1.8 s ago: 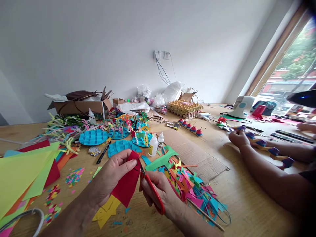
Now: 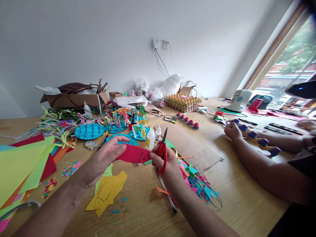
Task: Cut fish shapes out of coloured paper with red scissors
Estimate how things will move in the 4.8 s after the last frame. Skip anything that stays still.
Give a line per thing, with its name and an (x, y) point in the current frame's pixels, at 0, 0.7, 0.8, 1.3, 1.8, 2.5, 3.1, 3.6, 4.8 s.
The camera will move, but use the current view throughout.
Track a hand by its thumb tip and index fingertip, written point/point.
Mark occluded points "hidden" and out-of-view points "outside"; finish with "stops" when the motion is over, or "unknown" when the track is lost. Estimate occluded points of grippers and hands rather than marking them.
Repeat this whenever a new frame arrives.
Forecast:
red-handled scissors: (162, 151) (155, 162) (151, 172) (144, 179) (144, 177) stops
red paper with fish drawing: (132, 154) (120, 146) (116, 143) (114, 143) (114, 143) (117, 145) stops
left hand: (129, 146)/(132, 144) (132, 150)/(132, 155) (129, 147)/(128, 152) (128, 146)/(129, 149) (128, 146)/(130, 149) (131, 148)/(133, 150) (131, 150)/(133, 152) stops
right hand: (149, 154)/(152, 154) (146, 157)/(147, 167) (141, 164)/(144, 177) (131, 171)/(136, 187) (133, 172)/(137, 186) (134, 168)/(137, 184) stops

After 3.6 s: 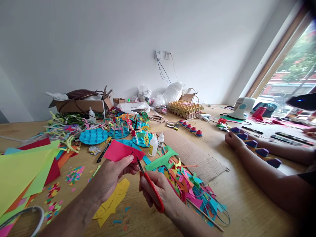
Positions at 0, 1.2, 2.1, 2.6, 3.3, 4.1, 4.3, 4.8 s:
left hand: (136, 156)/(138, 158) (136, 158)/(138, 161) (136, 161)/(139, 163) stops
right hand: (137, 176)/(141, 192) (137, 177)/(142, 192) (137, 178)/(142, 193) (138, 180)/(142, 194) (138, 179)/(141, 194) (136, 182)/(145, 195) stops

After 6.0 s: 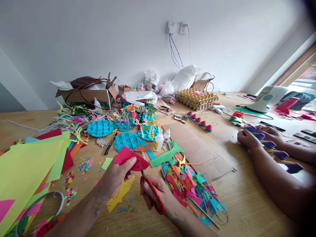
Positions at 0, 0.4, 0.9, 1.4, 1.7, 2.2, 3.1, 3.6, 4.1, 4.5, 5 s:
left hand: (137, 158)/(132, 167) (139, 160)/(136, 168) (139, 162)/(137, 169) (140, 161)/(137, 168) (138, 162)/(137, 168) (136, 163)/(130, 173) (136, 164)/(131, 172) (135, 165)/(131, 173) (137, 164)/(132, 172) stops
right hand: (143, 181)/(143, 195) (144, 178)/(144, 193) (145, 178)/(144, 194) (144, 179)/(143, 195) (144, 180)/(145, 195) (140, 182)/(147, 196) (140, 185)/(149, 196) (139, 186)/(155, 194) (140, 185)/(148, 195) stops

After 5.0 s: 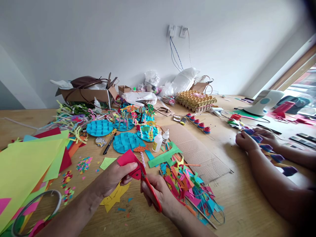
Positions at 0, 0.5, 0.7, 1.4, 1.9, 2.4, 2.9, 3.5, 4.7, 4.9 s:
left hand: (137, 163)/(131, 172) (136, 162)/(131, 171) (137, 163)/(132, 172) (135, 165)/(131, 173) (134, 165)/(130, 172) (136, 166)/(133, 171) (136, 166)/(136, 172) (134, 165)/(131, 171) (137, 162)/(133, 169) (138, 162)/(137, 169)

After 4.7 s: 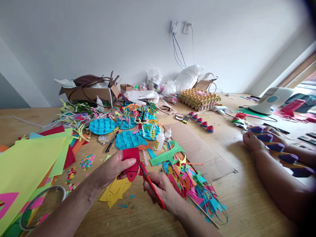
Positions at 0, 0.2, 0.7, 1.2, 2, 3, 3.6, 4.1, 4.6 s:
red paper with fish drawing: (131, 163) (134, 163) (136, 163) (137, 165) (136, 166) (137, 168) stops
left hand: (139, 160)/(135, 166) (140, 160)/(139, 167) (141, 160)/(140, 166) (143, 161)/(141, 169) (141, 159)/(140, 167) (143, 161)/(140, 168) (141, 161)/(144, 165) (143, 161)/(143, 167) (142, 163)/(141, 170)
right hand: (140, 184)/(150, 193) (142, 179)/(146, 191) (145, 178)/(147, 190) (144, 177)/(147, 190) (142, 178)/(148, 190) (145, 178)/(143, 192) (147, 178)/(147, 191) stops

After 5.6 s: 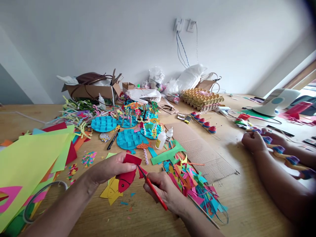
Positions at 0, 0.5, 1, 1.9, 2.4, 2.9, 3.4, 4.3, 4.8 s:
red-handled scissors: (152, 186) (157, 179) (156, 181) (152, 183) (152, 182) (152, 182) (152, 180) (153, 183) (156, 183)
red paper with fish drawing: (129, 172) (140, 151) (138, 150) (136, 153) (135, 152) (135, 153) (135, 153) (134, 163) (140, 164)
left hand: (138, 167)/(136, 173) (144, 157)/(141, 163) (144, 155)/(142, 158) (144, 157)/(144, 161) (144, 157)/(146, 162) (145, 157)/(145, 161) (144, 157)/(145, 160) (139, 159)/(140, 157) (143, 159)/(144, 155)
right hand: (142, 184)/(155, 194) (149, 170)/(148, 185) (149, 172)/(148, 187) (144, 177)/(153, 188) (143, 176)/(155, 188) (143, 176)/(151, 189) (143, 175)/(152, 188) (142, 179)/(151, 190) (145, 177)/(146, 188)

